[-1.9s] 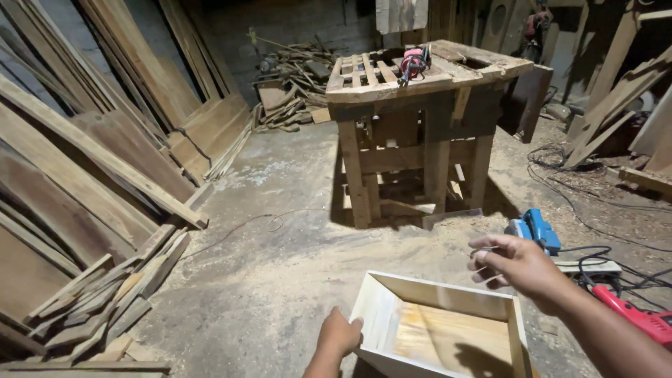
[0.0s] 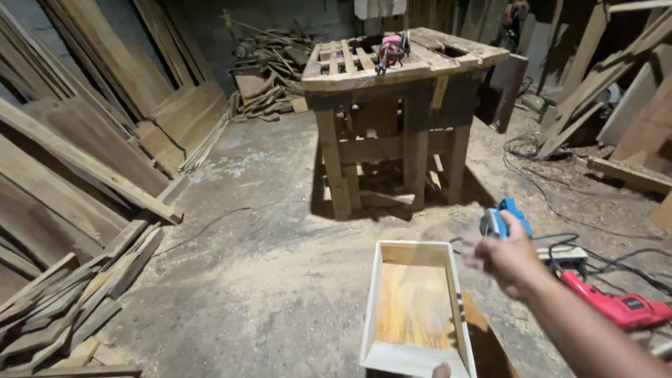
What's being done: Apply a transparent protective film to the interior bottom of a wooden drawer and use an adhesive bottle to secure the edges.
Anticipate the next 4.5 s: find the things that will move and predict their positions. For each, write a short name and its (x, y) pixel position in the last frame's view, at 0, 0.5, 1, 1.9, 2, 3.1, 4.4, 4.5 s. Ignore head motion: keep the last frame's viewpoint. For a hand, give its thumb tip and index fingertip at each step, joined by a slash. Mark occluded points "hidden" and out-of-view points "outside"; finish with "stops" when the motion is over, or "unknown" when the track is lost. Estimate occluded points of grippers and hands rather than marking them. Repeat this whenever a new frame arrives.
light wooden drawer: hidden hidden (426, 327) (426, 327) (426, 327) (426, 327) (426, 313) (426, 312)
transparent plastic film: (441, 267) (427, 298) (421, 347) (428, 368) (428, 368) outside (435, 363) (434, 361)
right hand: (480, 244)/(505, 210) (463, 276)/(461, 269) (451, 340)/(456, 323) outside outside outside (458, 298)/(459, 294) (458, 299)/(459, 296)

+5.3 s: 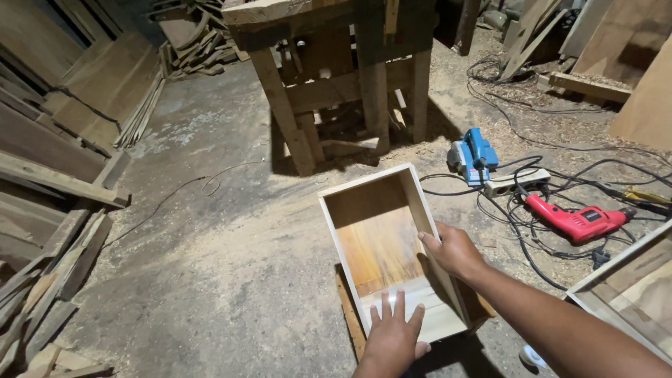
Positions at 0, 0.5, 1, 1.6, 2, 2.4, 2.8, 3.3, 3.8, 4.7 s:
left hand: (426, 349)/(419, 306) (412, 353)/(418, 307) (416, 352)/(422, 313) (419, 351)/(423, 312) (418, 353)/(427, 315) (418, 352)/(428, 318) (420, 352)/(429, 319) (422, 352)/(431, 323) (420, 350)/(430, 321) (405, 358)/(422, 327)
right hand: (424, 237)/(429, 229) (423, 239)/(430, 232) (423, 242)/(427, 228) (427, 242)/(429, 228) (427, 243)/(431, 227) (426, 242)/(431, 231) (427, 244)/(431, 230) (428, 245)/(432, 229) (431, 255)/(431, 241) (439, 337)/(438, 328)

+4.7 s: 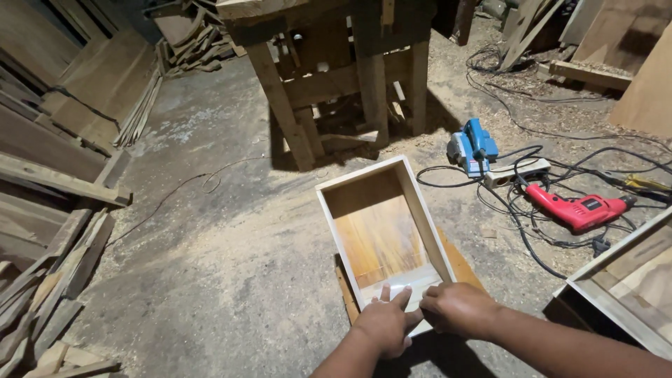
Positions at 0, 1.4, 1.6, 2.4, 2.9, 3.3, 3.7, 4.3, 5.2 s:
small white adhesive bottle: (529, 342) (529, 342) (529, 342) (529, 342) (529, 342) (529, 342) (529, 342) (529, 342) (513, 352)
left hand: (403, 342)/(419, 313) (408, 337)/(408, 322) stops
right hand: (436, 322)/(435, 313) (443, 323)/(442, 323) (443, 323)/(442, 322) (431, 321)/(433, 319) (432, 323)/(434, 320) (436, 323)/(436, 321) (432, 328)/(437, 325) (546, 319)/(548, 311) (511, 358)/(508, 351)

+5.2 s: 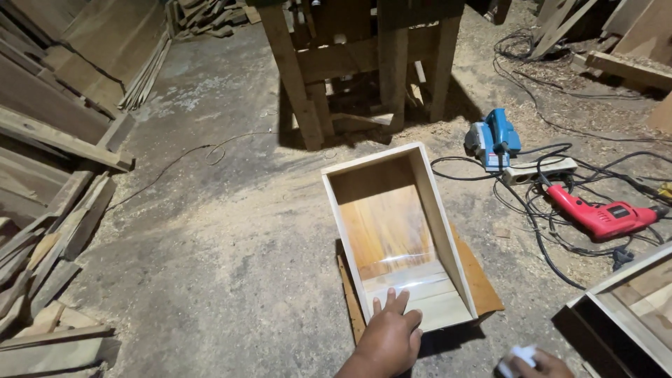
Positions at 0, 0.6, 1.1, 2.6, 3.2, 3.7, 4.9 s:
small white adhesive bottle: (521, 359) (455, 354) (453, 346) stops
right hand: (513, 362)/(511, 354) (457, 369)/(446, 352) (450, 358)/(442, 344) (446, 346)/(447, 357) (448, 346)/(444, 356) (442, 349)/(441, 338) (442, 347)/(436, 347)

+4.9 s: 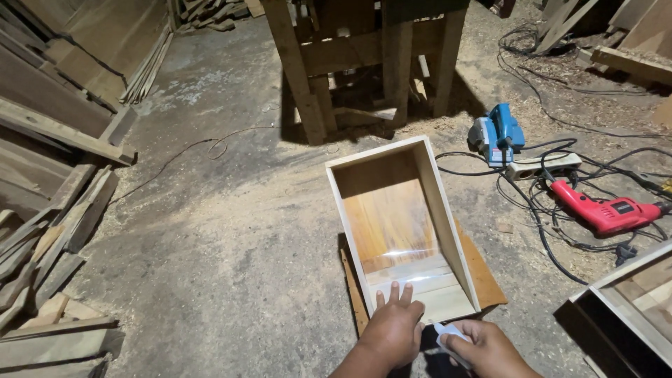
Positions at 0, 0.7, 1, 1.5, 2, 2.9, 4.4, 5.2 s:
small white adhesive bottle: (454, 340) (456, 347) (463, 352) (473, 352) (480, 352) (492, 346) (477, 332) (453, 338)
left hand: (416, 330)/(415, 314) (423, 329)/(418, 329) (419, 330)/(418, 331) (403, 338)/(427, 320) (411, 337)/(429, 321) (402, 336)/(432, 320) (412, 340)/(427, 330) (410, 333)/(422, 323)
right hand: (448, 342)/(441, 342) (449, 346)/(443, 344) (461, 355)/(451, 345) (471, 350)/(462, 339) (480, 350)/(470, 336) (493, 347)/(486, 330) (482, 350)/(453, 313) (465, 356)/(439, 323)

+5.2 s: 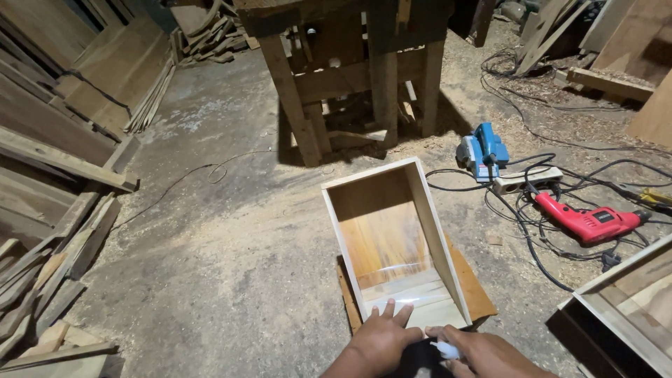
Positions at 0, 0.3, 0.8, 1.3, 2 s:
small white adhesive bottle: (447, 350) (454, 348) (457, 349) stops
left hand: (406, 347)/(418, 337) (417, 339)/(416, 338) (420, 335)/(407, 309) (419, 330)/(408, 292) (422, 334)/(411, 288)

